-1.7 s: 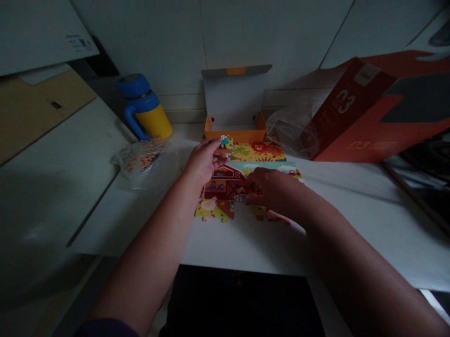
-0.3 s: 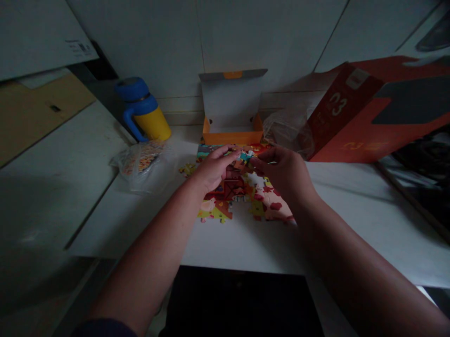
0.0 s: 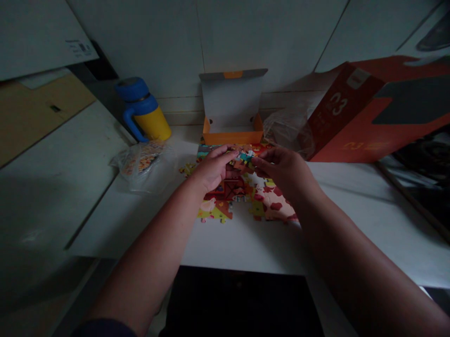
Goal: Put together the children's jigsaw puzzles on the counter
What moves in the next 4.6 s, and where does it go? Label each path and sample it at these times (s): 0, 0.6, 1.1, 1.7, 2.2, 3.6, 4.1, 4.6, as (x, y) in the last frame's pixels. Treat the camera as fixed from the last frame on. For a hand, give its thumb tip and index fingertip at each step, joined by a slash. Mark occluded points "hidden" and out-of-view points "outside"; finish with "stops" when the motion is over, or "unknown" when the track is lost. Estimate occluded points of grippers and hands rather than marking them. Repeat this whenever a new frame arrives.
teal farmer puzzle piece: (245, 157) (250, 157) (239, 205) stops
fence corner puzzle piece: hidden (234, 152) (229, 150) (231, 150) (231, 150) (238, 154) (244, 159) (254, 156)
left hand: (241, 152)/(241, 150) (229, 142)/(227, 144) (222, 141)/(220, 143) (223, 140)/(221, 143) (223, 141)/(221, 143) (232, 144)/(230, 144) (238, 147)/(235, 147) (226, 140)/(223, 143)
right hand: (247, 157)/(257, 162) (253, 160)/(259, 162) (250, 202)/(251, 203) (249, 194)/(252, 196) (245, 217)/(248, 206) (246, 164)/(254, 166) (250, 155)/(255, 163) (259, 149)/(261, 158)

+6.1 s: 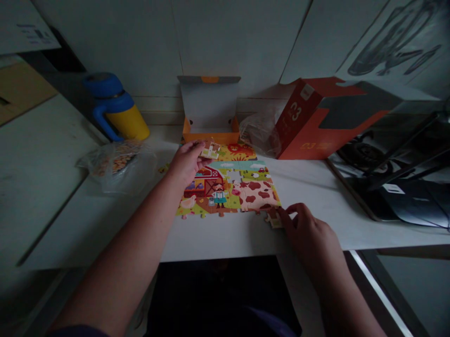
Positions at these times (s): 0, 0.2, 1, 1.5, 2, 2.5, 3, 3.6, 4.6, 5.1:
white fence puzzle piece: (212, 151) (213, 152) (231, 169) (243, 184) (260, 221) (257, 222) (256, 221) (253, 224) stops
fence and grass puzzle piece: hidden hidden hidden (224, 166) (224, 165) (222, 165) (222, 166) (237, 178) (240, 225) (237, 224)
left hand: (206, 142)/(203, 144) (209, 143)/(206, 145) (234, 162)/(229, 160) (230, 156)/(225, 156) (226, 155)/(221, 154) (226, 154)/(221, 154) (226, 154)/(221, 154) (242, 171)/(237, 168) (225, 152)/(220, 154) (226, 153)/(221, 155)
right hand: (281, 212)/(287, 215) (280, 212)/(288, 216) (244, 171)/(248, 178) (253, 178)/(256, 184) (265, 214)/(269, 216) (264, 232)/(256, 222) (270, 236)/(253, 223) (244, 179)/(250, 183) (249, 218)/(252, 216) (250, 217)/(250, 218)

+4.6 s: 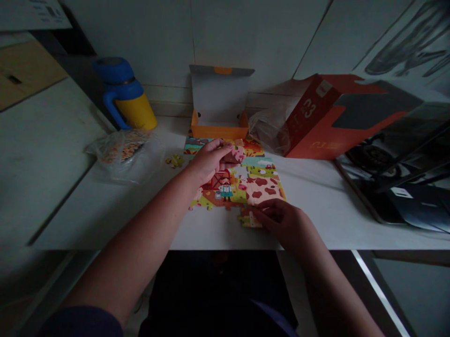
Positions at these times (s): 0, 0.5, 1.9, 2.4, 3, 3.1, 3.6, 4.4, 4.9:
brown pig corner puzzle piece: (235, 156) (235, 157) (237, 159) (241, 163) (251, 164) (254, 167) (194, 221) (187, 218) (187, 218)
pink pig puzzle piece: hidden hidden hidden hidden (235, 159) (234, 152) (206, 134) (209, 139) (212, 141)
left hand: (235, 146)/(230, 148) (236, 146)/(230, 148) (238, 149)/(233, 152) (241, 152)/(235, 153) (244, 152)/(235, 151) (236, 144)/(227, 145) (205, 125)/(201, 128) (209, 128)/(205, 131) (214, 132)/(209, 134)
right hand: (255, 212)/(257, 211) (256, 212)/(256, 213) (257, 226)/(251, 213) (260, 202)/(258, 196) (257, 165)/(263, 168) (258, 169)/(264, 169) (199, 218)/(205, 221) (187, 229)/(186, 219) (195, 219)/(192, 213)

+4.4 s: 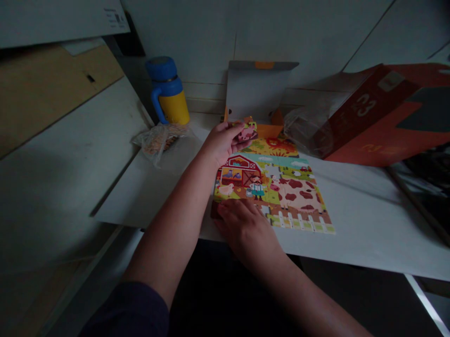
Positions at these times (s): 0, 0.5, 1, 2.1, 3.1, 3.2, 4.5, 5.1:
pink pig puzzle piece: (246, 134) (249, 136) (271, 158) (241, 211) (236, 210) stops
brown and green puzzle piece: hidden hidden hidden (253, 142) (254, 144) (255, 144) (260, 148) (262, 148)
left hand: (247, 123)/(242, 126) (252, 127)/(247, 129) (279, 147)/(263, 146) (255, 130)/(251, 132) (256, 133)/(253, 134) (256, 133)/(253, 134) (261, 140)/(261, 139) (264, 141)/(263, 140)
right hand: (220, 220)/(218, 211) (228, 212)/(225, 206) (278, 163)/(278, 170) (251, 210)/(256, 221) (247, 211)/(253, 220) (246, 211)/(253, 219) (243, 219)/(241, 206) (246, 214)/(241, 208)

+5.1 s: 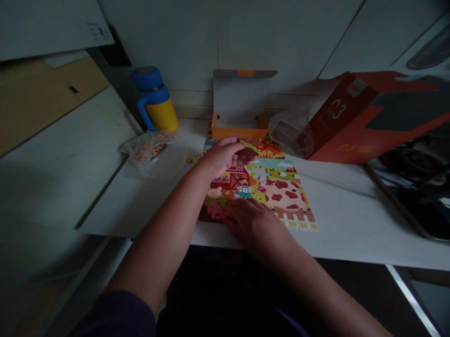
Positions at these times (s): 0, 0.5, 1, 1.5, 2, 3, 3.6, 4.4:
brown and green puzzle piece: (247, 153) (266, 172) (248, 215) stops
yellow-green puzzle piece: (193, 160) (193, 160) (193, 160) (193, 160) (193, 160) (196, 153) (250, 160) (253, 171)
left hand: (248, 145)/(248, 145) (264, 157)/(268, 162) (248, 136)/(249, 145) (247, 137)/(249, 145) (178, 104)/(185, 112) (198, 161)/(195, 162) (248, 166)/(245, 163) (232, 157)/(229, 161)
right hand: (234, 217)/(230, 212) (275, 177)/(279, 169) (254, 215)/(250, 208) (253, 217)/(251, 206) (251, 221)/(249, 211) (258, 222)/(256, 222) (259, 163)/(254, 156) (259, 173)/(258, 166)

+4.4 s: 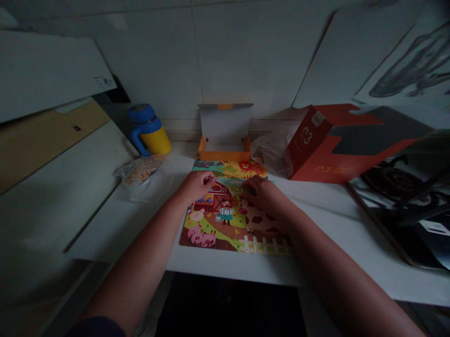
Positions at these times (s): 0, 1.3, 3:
clear bag of puzzle pieces: (141, 174) (141, 174) (319, 257)
left hand: (216, 179)/(215, 183) (212, 176)/(209, 183) (249, 276)/(252, 238)
right hand: (243, 195)/(242, 187) (246, 196)/(243, 193) (317, 234)/(312, 248)

